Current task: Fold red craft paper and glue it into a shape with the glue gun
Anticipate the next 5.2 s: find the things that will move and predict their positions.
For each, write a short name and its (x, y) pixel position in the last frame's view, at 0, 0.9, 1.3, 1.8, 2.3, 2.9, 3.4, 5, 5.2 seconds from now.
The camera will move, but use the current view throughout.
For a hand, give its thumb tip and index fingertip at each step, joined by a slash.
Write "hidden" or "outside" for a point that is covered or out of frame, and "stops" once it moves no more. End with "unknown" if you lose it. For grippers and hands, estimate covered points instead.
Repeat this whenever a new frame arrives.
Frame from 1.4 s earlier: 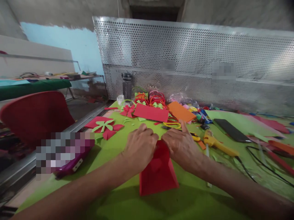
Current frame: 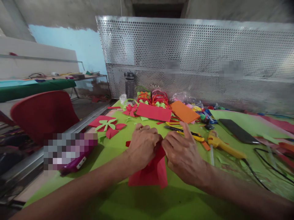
red folded paper box: (150, 168) (157, 169) (160, 167) (161, 168) (152, 152) (151, 147) (157, 148) (157, 150) (156, 151)
left hand: (154, 143)/(156, 148) (153, 142)/(154, 147) (152, 145)/(154, 147) (152, 144)/(154, 147) (155, 126)/(154, 130) (156, 125)/(155, 131) (151, 125)/(150, 131) (148, 127)/(148, 132) (147, 131)/(148, 133)
right hand: (169, 146)/(166, 150) (169, 140)/(167, 146) (171, 139)/(168, 146) (166, 140)/(162, 141) (164, 126)/(158, 134) (159, 136)/(161, 115) (158, 140)/(160, 120) (169, 151)/(160, 121) (170, 153)/(160, 122)

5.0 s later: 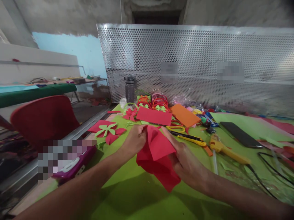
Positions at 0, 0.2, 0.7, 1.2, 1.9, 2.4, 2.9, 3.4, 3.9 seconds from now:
red folded paper box: (158, 157) (157, 158) (160, 159) (158, 158) (158, 156) (161, 149) (168, 144) (175, 140) (173, 140)
left hand: (149, 132)/(149, 138) (148, 136)/(149, 139) (150, 134)/(150, 139) (151, 131)/(151, 136) (151, 130)/(151, 138) (158, 136)/(159, 137) unknown
right hand: (171, 158)/(161, 126) (171, 160)/(161, 127) (173, 160)/(161, 127) (172, 161)/(161, 128) (173, 156)/(161, 127) (169, 133)/(165, 123) (169, 155)/(158, 140) (160, 151)/(156, 140) (163, 151)/(155, 148)

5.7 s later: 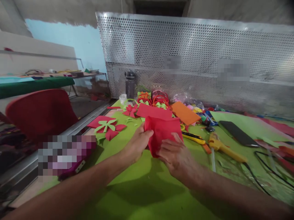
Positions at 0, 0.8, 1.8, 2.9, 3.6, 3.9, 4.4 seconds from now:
red folded paper box: (162, 134) (163, 142) (162, 143) (163, 145) (162, 143) (161, 140) (160, 140)
right hand: (158, 156)/(160, 160) (168, 153)/(171, 157) (168, 161)/(175, 162) (165, 166)/(174, 167) (165, 162)/(172, 166) (161, 161)/(169, 165) (161, 156)/(167, 159)

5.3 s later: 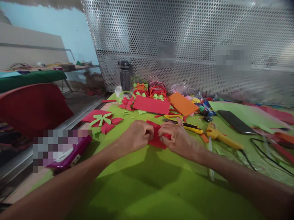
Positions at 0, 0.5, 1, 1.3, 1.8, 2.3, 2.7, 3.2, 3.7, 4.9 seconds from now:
red folded paper box: (157, 135) (154, 133) (155, 132) (155, 130) (157, 132) (157, 129) (157, 129) (154, 132) (156, 142) (155, 158)
left hand: (148, 137)/(152, 142) (146, 134)/(147, 139) (150, 135)/(151, 139) (154, 137)/(157, 142) (149, 133)/(152, 137) (145, 129)/(147, 134) (146, 131)/(149, 134) (152, 142)/(152, 147) (153, 151)/(151, 157) (158, 142)/(158, 129)
right hand: (164, 137)/(161, 143) (164, 133)/(163, 139) (161, 135)/(159, 136) (163, 135)/(165, 143) (166, 132)/(166, 138) (168, 129)/(169, 134) (168, 130)/(169, 135) (164, 142)/(163, 148) (163, 125)/(163, 119) (162, 128)/(160, 123)

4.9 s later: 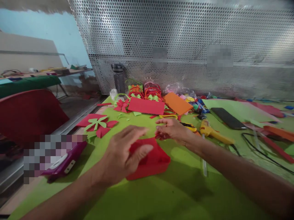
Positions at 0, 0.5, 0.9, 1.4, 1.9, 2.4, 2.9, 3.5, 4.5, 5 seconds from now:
red folded paper box: (149, 158) (152, 148) (144, 139) (140, 140) (147, 137) (144, 140) (141, 138) (142, 137) stops
left hand: (149, 143)/(150, 130) (140, 155)/(143, 163) (128, 130)/(138, 127) (153, 178)/(148, 168) (153, 178)/(149, 167) (158, 176)/(152, 166) (145, 163)/(147, 160) (149, 170)/(151, 160) (148, 176)/(146, 177) (149, 178)/(147, 180)
right hand: (156, 128)/(155, 124) (166, 133)/(154, 127) (159, 143)/(152, 137) (153, 151)/(146, 143) (156, 149)/(148, 139) (155, 149)/(150, 139) (159, 159)/(157, 160) (160, 157)/(158, 160) (155, 152)/(156, 158) (154, 151)/(155, 156)

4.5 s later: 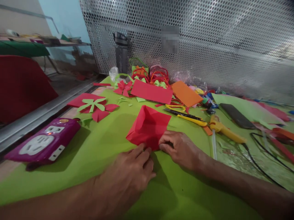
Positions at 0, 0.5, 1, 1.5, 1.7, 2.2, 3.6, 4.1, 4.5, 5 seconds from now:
left hand: (153, 170)/(149, 170) (155, 172)/(151, 174) (159, 178)/(156, 156) (163, 189)/(155, 156) (163, 189)/(153, 158) (165, 189)/(155, 156) (155, 173)/(152, 158) (153, 172)/(151, 157) (152, 173)/(151, 157) (151, 174)/(152, 158)
right hand: (160, 144)/(161, 150) (159, 143)/(160, 148) (159, 144)/(160, 148) (159, 144)/(162, 149) (161, 141)/(162, 146) (157, 144)/(161, 144) (163, 144)/(163, 143) (153, 144)/(163, 142) (158, 139)/(166, 142) (162, 145)/(165, 142)

